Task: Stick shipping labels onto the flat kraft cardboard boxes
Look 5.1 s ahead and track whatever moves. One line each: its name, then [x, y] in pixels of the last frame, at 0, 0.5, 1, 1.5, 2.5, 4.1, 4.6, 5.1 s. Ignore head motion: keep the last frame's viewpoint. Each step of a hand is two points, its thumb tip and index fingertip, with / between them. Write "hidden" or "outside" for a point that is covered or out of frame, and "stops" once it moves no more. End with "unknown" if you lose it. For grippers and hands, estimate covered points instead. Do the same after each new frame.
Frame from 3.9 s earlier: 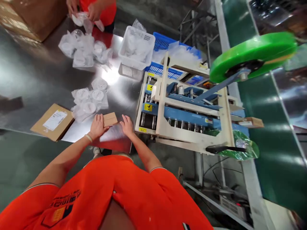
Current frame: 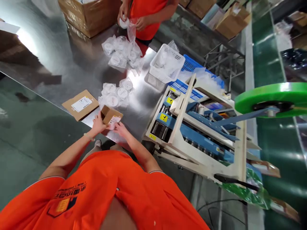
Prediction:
small kraft cardboard box: [111, 117] [112, 118] [115, 124] [116, 118] [119, 119] hidden hidden hidden
small kraft cardboard box: [81, 105] [81, 105] [81, 105] [81, 105] [81, 105] [84, 104] [102, 112] [117, 120]
bagged white round part: [109, 101] [108, 103] [117, 119] [118, 118] [119, 118] hidden hidden hidden
left hand: [110, 125]/[105, 112] [107, 128]/[107, 113] [121, 124]/[120, 114] [122, 124]/[120, 121] [119, 120]/[118, 117] [99, 95]/[94, 93] [92, 111]/[89, 110] [115, 115]/[110, 121]
right hand: [114, 121]/[115, 120] [110, 104]/[114, 99] [122, 122]/[118, 120] [120, 119]/[120, 119] unknown

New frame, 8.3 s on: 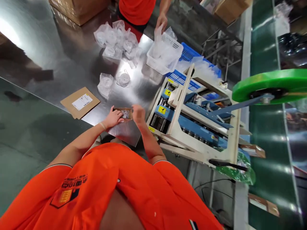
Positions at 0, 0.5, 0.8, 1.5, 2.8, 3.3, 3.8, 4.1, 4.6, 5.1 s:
small kraft cardboard box: [81, 102] [81, 102] [81, 102] [81, 102] [85, 105] [117, 116] [120, 112] [128, 114] [130, 114] [128, 112]
left hand: [124, 120]/[122, 118] [117, 115]/[117, 111] [120, 118]/[118, 112] [122, 119]/[120, 107] [83, 103]/[80, 103] [117, 117]/[118, 112] [122, 104]/[119, 106] [130, 105]/[130, 106] [126, 120]/[125, 119] [131, 114]/[126, 104]
right hand: [130, 112]/[128, 111] [125, 122]/[125, 123] [125, 119]/[124, 120] [126, 121]/[131, 112] unknown

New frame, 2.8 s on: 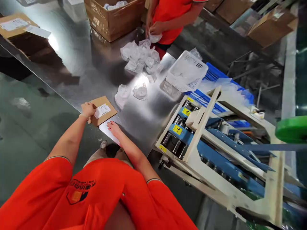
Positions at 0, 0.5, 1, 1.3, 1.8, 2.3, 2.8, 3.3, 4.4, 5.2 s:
small kraft cardboard box: [100, 111] [128, 128] [132, 124] [140, 128] [142, 129] [141, 125] [129, 121] [134, 125] [131, 126] [131, 127]
left hand: [98, 109]/[95, 108] [129, 130]/[130, 124] [136, 116]/[133, 118] [143, 118]/[143, 119] [137, 133]/[136, 132] [142, 128]/[139, 116] [131, 127]/[127, 114] [129, 130]/[134, 120] [135, 133]/[132, 129] [133, 134]/[132, 127]

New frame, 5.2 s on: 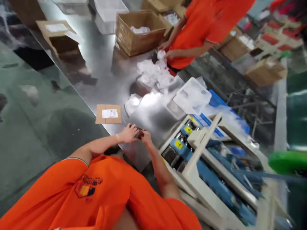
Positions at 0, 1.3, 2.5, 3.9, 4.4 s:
small kraft cardboard box: [109, 114] [109, 114] [110, 114] [144, 129] [139, 130]
left hand: [139, 140]/[138, 133] [138, 134]/[139, 119] [104, 117]/[103, 104] unknown
right hand: [138, 134]/[139, 136] [141, 137]/[147, 130] [149, 140]/[150, 138] [139, 136]/[135, 134] [139, 128]/[135, 130]

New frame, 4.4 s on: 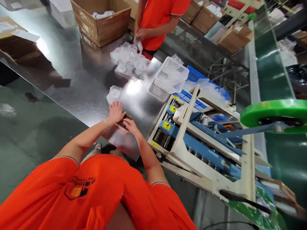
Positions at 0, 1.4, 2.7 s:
small kraft cardboard box: [123, 121] [115, 116] [115, 116]
left hand: [124, 111]/[123, 106] [110, 125]/[111, 113] [108, 124]/[112, 115]
right hand: [122, 120]/[121, 122] [119, 105]/[121, 104] [115, 93]/[115, 94]

